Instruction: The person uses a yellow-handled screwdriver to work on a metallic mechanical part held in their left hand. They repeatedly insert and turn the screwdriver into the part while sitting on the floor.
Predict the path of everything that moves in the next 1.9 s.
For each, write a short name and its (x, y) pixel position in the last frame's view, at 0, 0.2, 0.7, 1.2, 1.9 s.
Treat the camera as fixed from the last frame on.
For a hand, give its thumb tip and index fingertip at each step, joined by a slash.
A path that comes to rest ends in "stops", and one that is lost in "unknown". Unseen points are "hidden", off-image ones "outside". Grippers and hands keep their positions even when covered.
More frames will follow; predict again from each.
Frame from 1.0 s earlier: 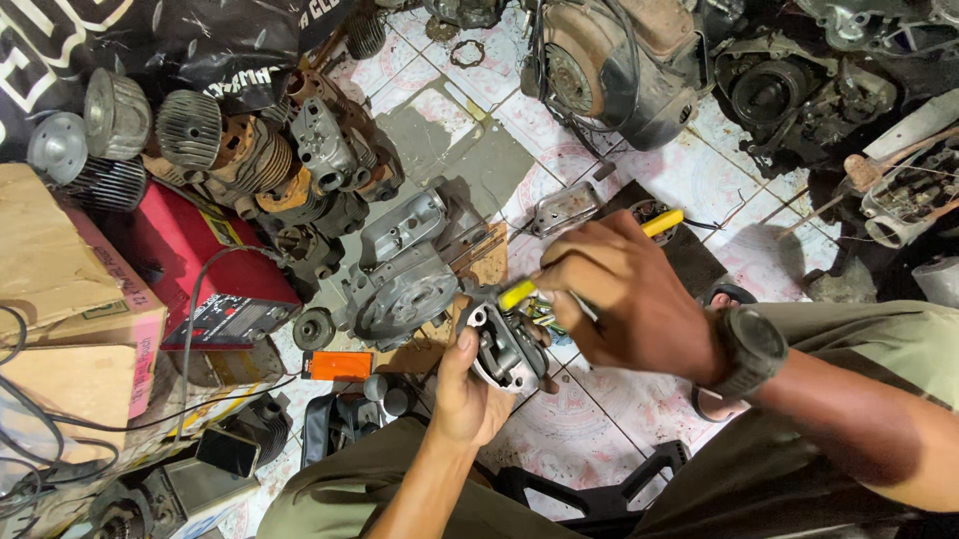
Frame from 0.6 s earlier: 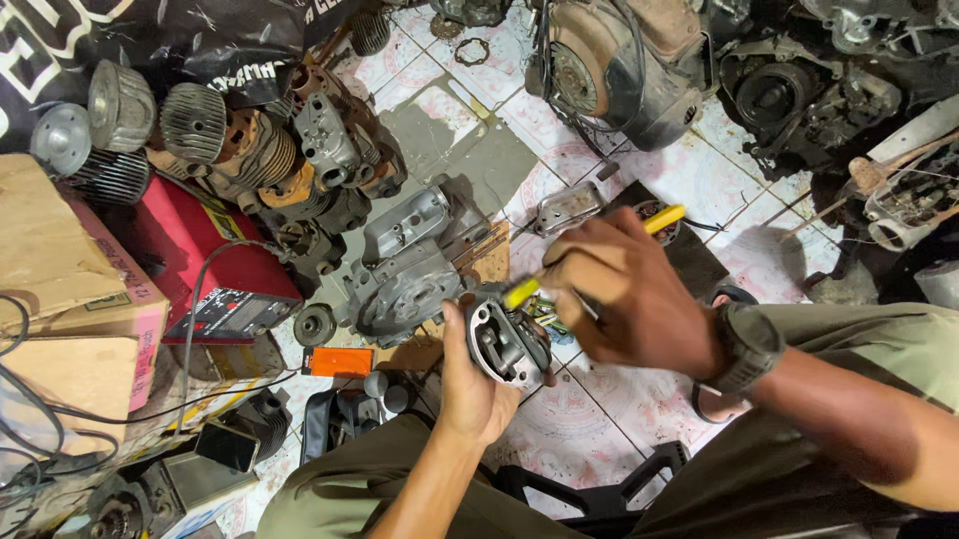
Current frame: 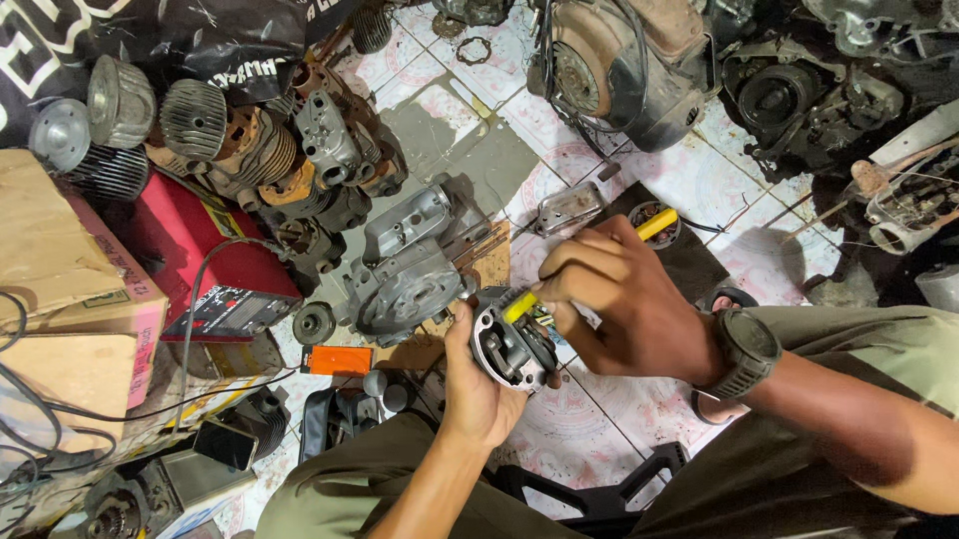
yellow-handled tool: (589, 265) (597, 253) (597, 251) (591, 259) (602, 249)
right hand: (548, 302)/(544, 302) (564, 287)/(555, 287) (562, 284)/(553, 284) (552, 299)/(551, 296) (562, 289)/(562, 293)

